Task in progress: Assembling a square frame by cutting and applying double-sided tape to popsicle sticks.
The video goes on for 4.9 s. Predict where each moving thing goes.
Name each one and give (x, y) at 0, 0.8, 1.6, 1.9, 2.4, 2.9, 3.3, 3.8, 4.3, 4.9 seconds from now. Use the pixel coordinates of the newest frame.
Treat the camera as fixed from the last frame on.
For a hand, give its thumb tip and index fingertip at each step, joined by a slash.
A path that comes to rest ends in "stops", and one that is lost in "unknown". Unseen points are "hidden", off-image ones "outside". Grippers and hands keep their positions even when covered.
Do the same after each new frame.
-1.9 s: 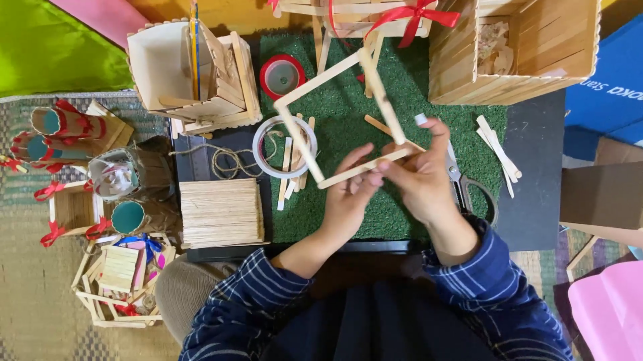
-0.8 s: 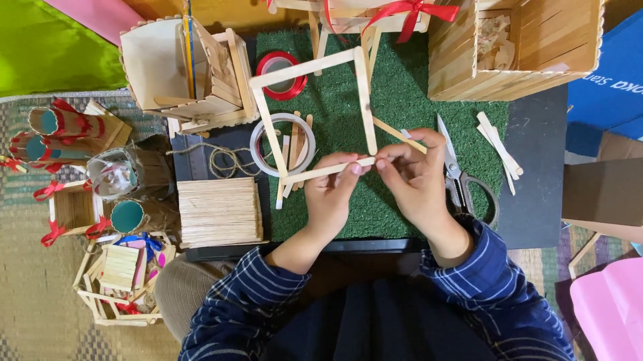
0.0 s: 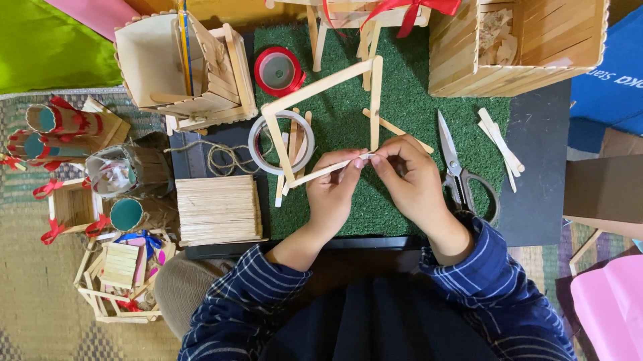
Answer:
three-sided popsicle stick frame: (320, 86) (320, 112) (299, 77) (307, 82) (313, 110) (310, 103) (303, 89) (287, 89) (290, 89) (294, 81)
pale popsicle stick: (330, 169) (333, 176) (332, 169) (333, 171) (341, 182) (340, 176) (342, 176) (335, 169) stops
right hand: (377, 156)/(377, 160) (377, 156)/(378, 158) (378, 152)/(378, 154) (374, 155)/(377, 158) (376, 154)/(382, 159) (376, 150)/(385, 154) (396, 141)/(386, 137) (387, 150)/(378, 141) (376, 150)/(372, 143) (374, 153)/(367, 153)

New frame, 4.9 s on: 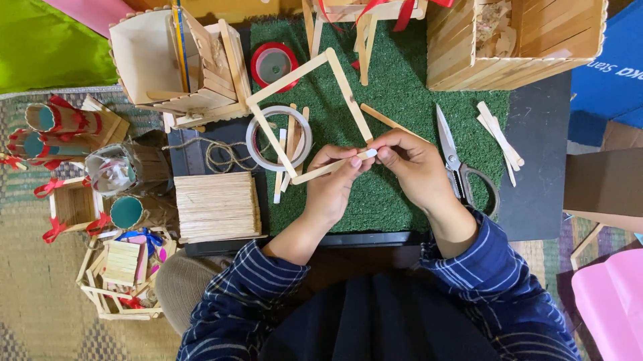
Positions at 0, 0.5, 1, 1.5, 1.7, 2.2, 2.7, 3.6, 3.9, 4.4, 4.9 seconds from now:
three-sided popsicle stick frame: (290, 77) (293, 74) (286, 80) (287, 94) (285, 93) (294, 91) (296, 92) (298, 90) (296, 88) (291, 116) (291, 116)
left hand: (358, 159)/(355, 154) (361, 164)/(357, 156) (363, 162)/(359, 156) (364, 162)/(360, 157) (364, 161)/(359, 156) (364, 161)/(359, 156) (363, 161)/(358, 156) (364, 162)/(361, 157) (363, 162)/(358, 157) (364, 162)/(361, 158) (369, 171)/(366, 165)
right hand: (371, 150)/(364, 149) (379, 147)/(368, 154) (381, 146)/(370, 147) (373, 151)/(371, 141) (371, 152)/(369, 142) (374, 149)/(373, 143) (375, 150)/(375, 142) (374, 153)/(374, 145) (378, 152)/(376, 148) (380, 150)/(374, 147) (382, 155)/(379, 161)

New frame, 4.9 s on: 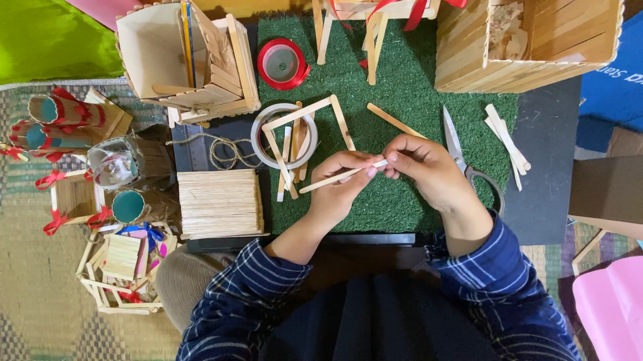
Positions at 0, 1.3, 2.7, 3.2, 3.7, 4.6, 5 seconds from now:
pale popsicle stick: (343, 176) (330, 160) (339, 178) (343, 186) (345, 190) (344, 189) (335, 167)
small white piece of double-sided tape: (380, 163) (369, 156) (375, 157) (379, 160) (381, 164) (382, 166) (398, 160)
left hand: (376, 171)/(372, 164) (363, 156)/(357, 152) (370, 167)/(366, 164) (372, 170)/(375, 172) (375, 174)/(376, 177) (374, 175)/(375, 175) (365, 165)/(361, 158)
right hand: (388, 155)/(386, 161) (377, 156)/(375, 151) (382, 153)/(380, 148) (385, 154)/(382, 151) (385, 160)/(386, 158) (385, 161)/(388, 169) (402, 156)/(403, 164)

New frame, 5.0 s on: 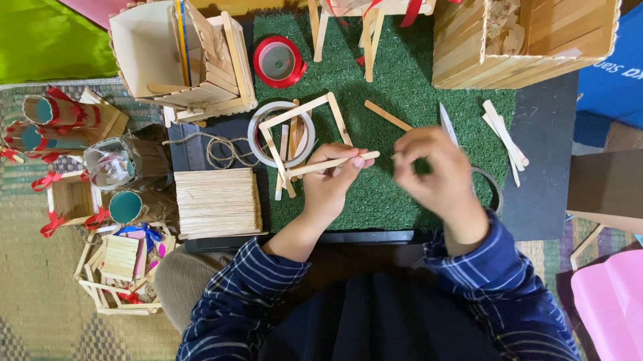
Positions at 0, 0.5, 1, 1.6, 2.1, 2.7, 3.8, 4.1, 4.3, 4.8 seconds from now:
three-sided popsicle stick frame: (295, 112) (295, 112) (295, 112) (295, 112) (295, 112) (317, 84) (347, 63) (349, 64) (344, 58) (359, 69)
pale popsicle stick: (333, 164) (336, 161) (340, 163) (336, 149) (383, 116) (399, 122) (370, 158) (371, 158) (373, 152) (374, 158)
left hand: (363, 162)/(358, 155) (364, 160)/(363, 151) (364, 159)/(360, 148) (371, 189)/(348, 160) (282, 165)/(263, 144) (298, 169)/(318, 164) (326, 154)/(335, 138) (334, 165)/(333, 138) (330, 162)/(329, 135) (333, 163)/(336, 140)
right hand: (400, 153)/(401, 161) (562, 32)/(551, 22) (382, 148)/(375, 145) (371, 162)/(366, 153) (392, 145)/(383, 134) (400, 150)/(397, 135) (394, 151)/(390, 151) (393, 150)/(388, 150) (427, 134)/(416, 123) (417, 142)/(416, 126)

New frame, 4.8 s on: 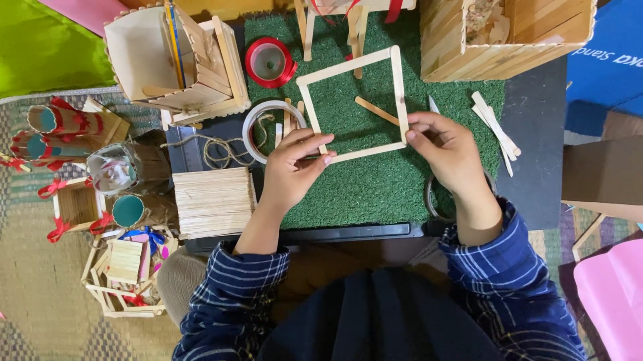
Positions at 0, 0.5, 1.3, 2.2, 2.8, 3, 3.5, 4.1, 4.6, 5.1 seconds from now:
three-sided popsicle stick frame: (348, 66) (349, 70) (348, 65) (340, 60) (349, 65) (356, 59) (354, 62) (328, 137) stops
pale popsicle stick: (367, 152) (364, 150) (366, 148) (365, 149) (365, 148) (367, 149) (370, 149) (381, 184) (387, 179) (386, 181)
left hand: (326, 159)/(328, 136) (323, 156)/(327, 133) (332, 154)/(333, 136) (330, 156)/(330, 136) (332, 155)/(330, 134) (325, 145)/(294, 100) (336, 157)/(326, 123) (327, 154)/(331, 136) (327, 151)/(328, 137) (323, 156)/(333, 142)
right hand: (408, 135)/(406, 119) (406, 140)/(404, 132) (405, 139)/(406, 119) (393, 143)/(397, 135) (407, 135)/(399, 134) (404, 134)/(403, 150) (406, 132)/(406, 148) (397, 157)/(402, 163) (398, 155)/(399, 138) (396, 151)/(393, 139)

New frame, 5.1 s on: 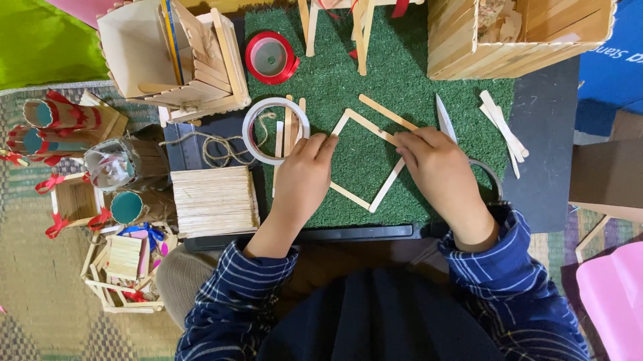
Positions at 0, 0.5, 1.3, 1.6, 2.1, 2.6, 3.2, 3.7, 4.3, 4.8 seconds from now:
darker tan popsicle stick: (395, 117) (396, 116) (395, 116) (379, 134) (367, 144) (367, 146) (366, 147) (370, 144) (368, 150) (369, 149)
left hand: (325, 154)/(335, 139) (327, 151)/(332, 137) (331, 167)/(338, 159) (324, 146)/(322, 138) (331, 141)/(337, 131) (327, 143)/(341, 132) (333, 141)/(338, 128) (334, 138)/(338, 128) (333, 139)/(339, 134) (334, 138)/(340, 135)
right hand: (400, 149)/(397, 137) (408, 145)/(403, 131) (418, 128)/(411, 120) (393, 154)/(386, 146) (387, 159)/(380, 153) (399, 157)/(389, 151) (402, 168)/(397, 160) (406, 157)/(402, 149) (407, 165)/(404, 158) (407, 166)/(404, 157)

